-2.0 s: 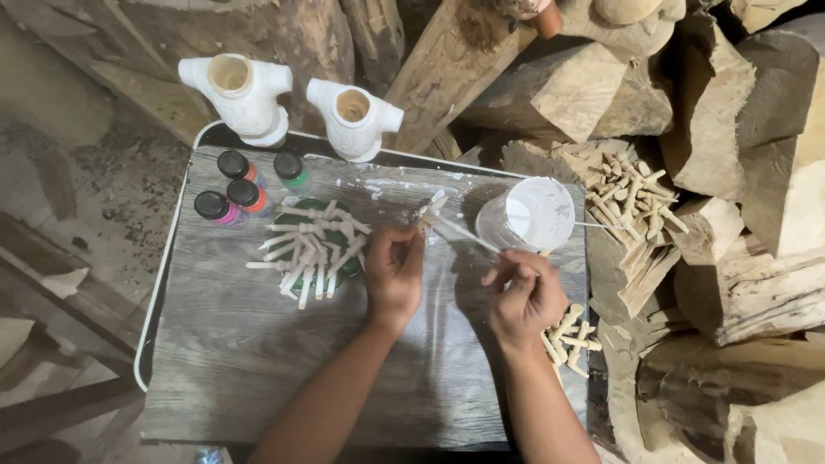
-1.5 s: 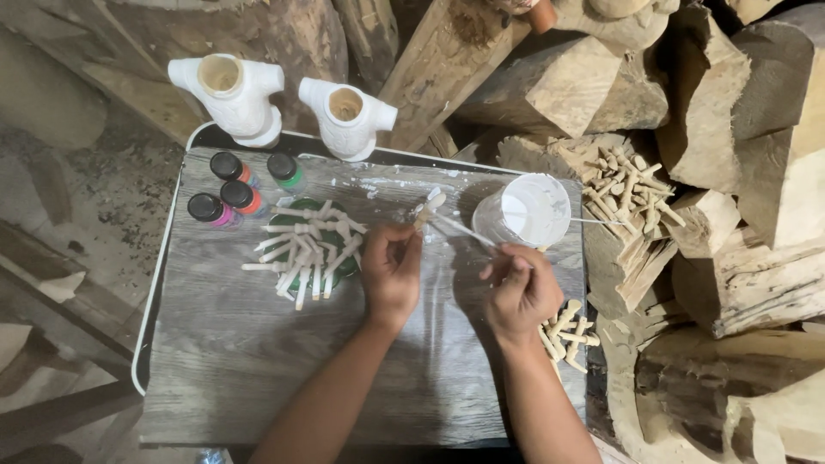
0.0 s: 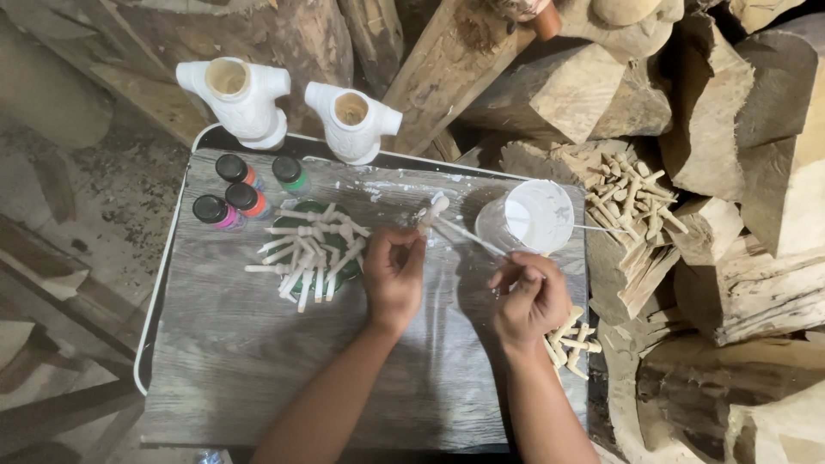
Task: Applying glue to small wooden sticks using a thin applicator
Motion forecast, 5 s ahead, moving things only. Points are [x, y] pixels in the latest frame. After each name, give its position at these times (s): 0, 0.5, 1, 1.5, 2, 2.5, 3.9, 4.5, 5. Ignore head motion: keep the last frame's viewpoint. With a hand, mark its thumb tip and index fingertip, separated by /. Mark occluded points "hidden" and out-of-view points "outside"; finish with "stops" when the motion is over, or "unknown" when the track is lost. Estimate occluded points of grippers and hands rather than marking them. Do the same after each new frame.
thin white applicator brush: [480, 241] [474, 239] [571, 234] [548, 222] [567, 228] [570, 224] [485, 234] stops
right hand: [536, 271]/[514, 260] [524, 264]/[503, 256] [630, 269]/[603, 255] [573, 221]/[556, 218] [637, 249]/[607, 240] [630, 245]/[606, 238] [550, 262]/[526, 252] [538, 260]/[513, 256] [545, 260]/[519, 253]

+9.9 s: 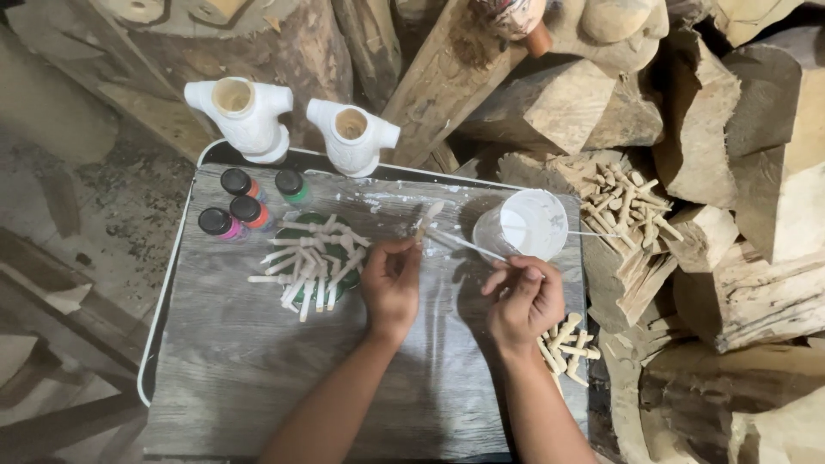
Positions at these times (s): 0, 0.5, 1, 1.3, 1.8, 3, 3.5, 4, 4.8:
right hand: [540, 269]/[517, 262] [530, 265]/[508, 260] [544, 265]/[523, 259] [541, 264]/[520, 258] [520, 275]/[500, 267] [529, 271]/[509, 261] [522, 278]/[501, 271] [530, 274]/[508, 265] [524, 284]/[503, 275]

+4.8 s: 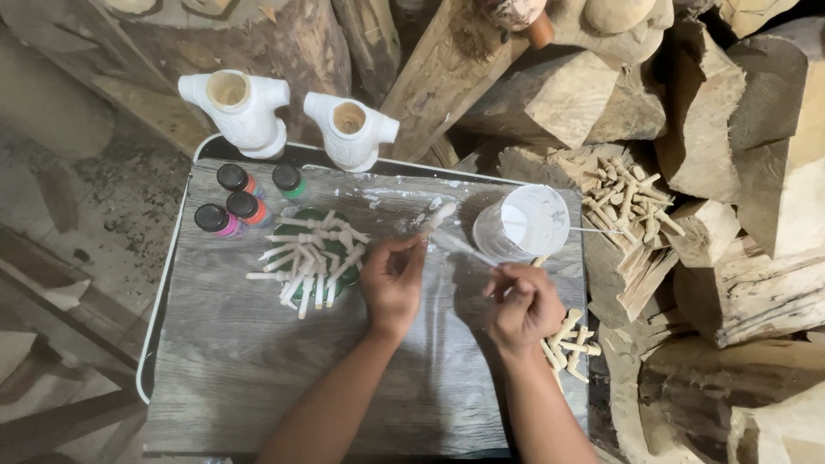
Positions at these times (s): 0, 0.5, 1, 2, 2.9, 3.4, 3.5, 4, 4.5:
thin white applicator brush: [474, 254] [479, 250] [485, 249] [488, 249] [553, 232] [549, 234] [558, 233] [586, 238] [498, 240]
right hand: [527, 284]/[505, 274] [530, 278]/[509, 267] [545, 281]/[521, 269] [551, 281]/[527, 269] [597, 242]/[578, 240] [594, 242]/[574, 236] [627, 260]/[600, 249] [666, 284]/[638, 264] [574, 272]/[549, 263]

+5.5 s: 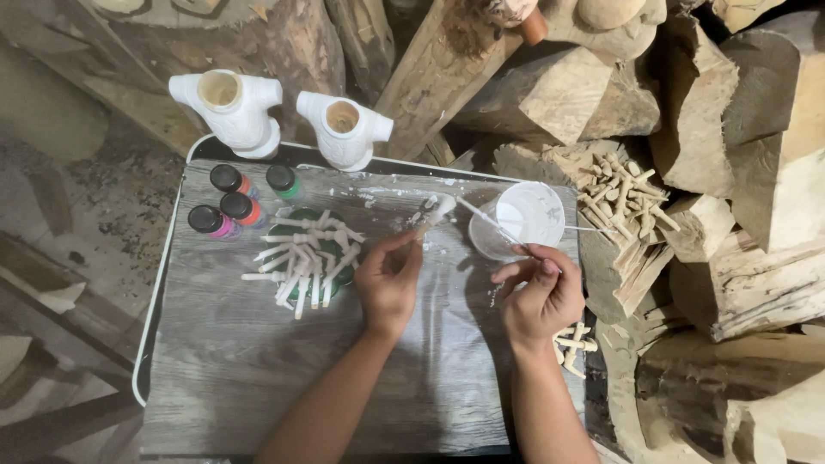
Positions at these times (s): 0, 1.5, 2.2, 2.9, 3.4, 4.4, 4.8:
thin white applicator brush: [495, 226] [479, 241] [475, 239] [489, 234] [491, 238] stops
right hand: [558, 264]/[536, 254] [533, 281]/[510, 269] [523, 281]/[503, 269] [546, 270]/[524, 259] [556, 278]/[531, 265] [568, 282]/[539, 268] [565, 286]/[536, 271]

